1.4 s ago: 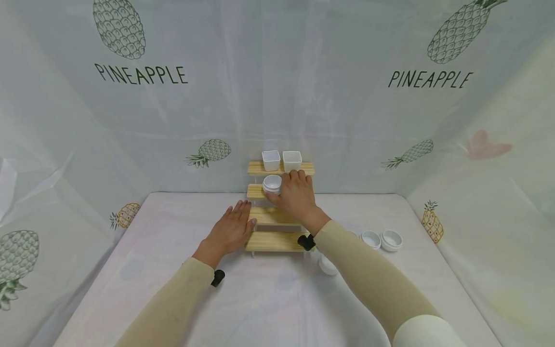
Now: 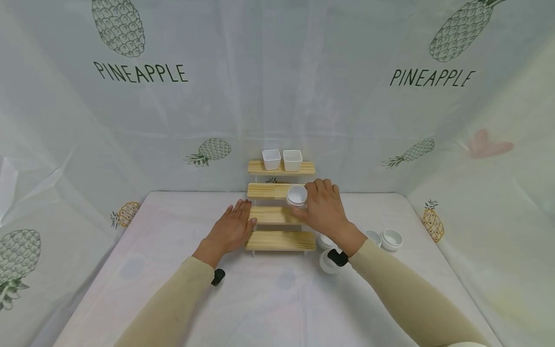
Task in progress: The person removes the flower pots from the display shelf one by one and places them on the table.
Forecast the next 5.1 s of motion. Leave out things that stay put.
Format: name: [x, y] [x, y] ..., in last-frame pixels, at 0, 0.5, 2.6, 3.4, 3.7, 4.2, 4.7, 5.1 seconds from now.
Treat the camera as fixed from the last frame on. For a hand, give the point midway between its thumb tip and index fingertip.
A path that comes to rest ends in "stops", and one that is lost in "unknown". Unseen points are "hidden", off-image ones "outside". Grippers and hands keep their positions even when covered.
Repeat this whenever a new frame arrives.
round white flower pot: [297, 198] [325, 217] [353, 260] stops
right hand: [301, 201] [331, 220] [360, 265] [354, 240] [342, 226] [323, 206] [315, 179] [308, 163]

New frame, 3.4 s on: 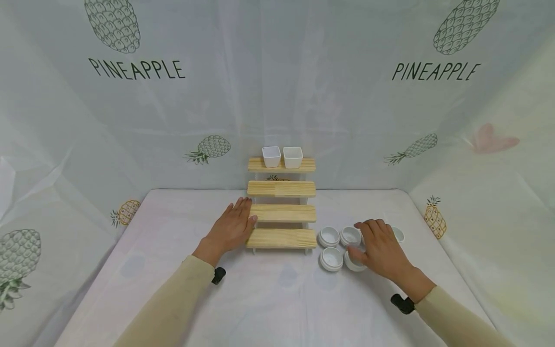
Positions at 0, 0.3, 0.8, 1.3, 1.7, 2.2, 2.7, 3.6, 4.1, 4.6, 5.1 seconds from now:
square white flower pot: [293, 157] [293, 157] [293, 157] [293, 157] [293, 157] [291, 157] [293, 160] [322, 185] [355, 217] [381, 250] [381, 257]
right hand: [356, 238] [343, 224] [324, 203] [315, 176] [308, 160] [297, 158] [301, 161] [329, 185] [363, 220] [389, 251] [388, 260]

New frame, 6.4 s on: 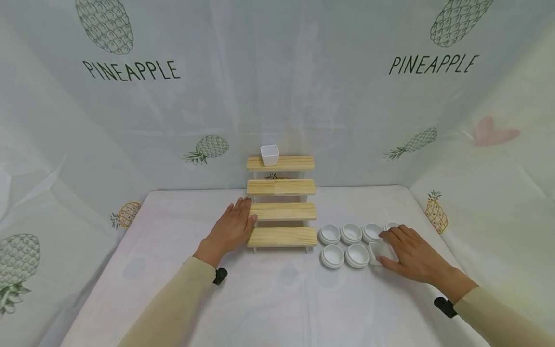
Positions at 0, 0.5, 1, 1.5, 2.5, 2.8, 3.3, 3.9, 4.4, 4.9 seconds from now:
square white flower pot: [270, 154] [270, 154] [270, 154] [268, 155] [268, 157] [270, 160] [283, 172] [318, 194] [356, 217] [395, 236]
right hand: [384, 250] [354, 218] [304, 165] [275, 152] [274, 155] [275, 159] [288, 171] [324, 194] [363, 217] [400, 240]

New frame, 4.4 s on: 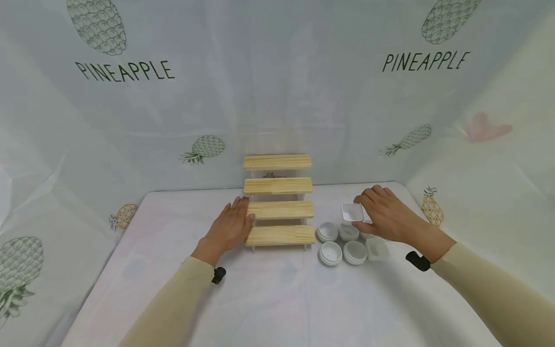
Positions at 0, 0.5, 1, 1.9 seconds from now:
square white flower pot: [352, 214] [391, 233] [402, 246] hidden
right hand: [359, 214] [396, 236] [408, 250] unknown

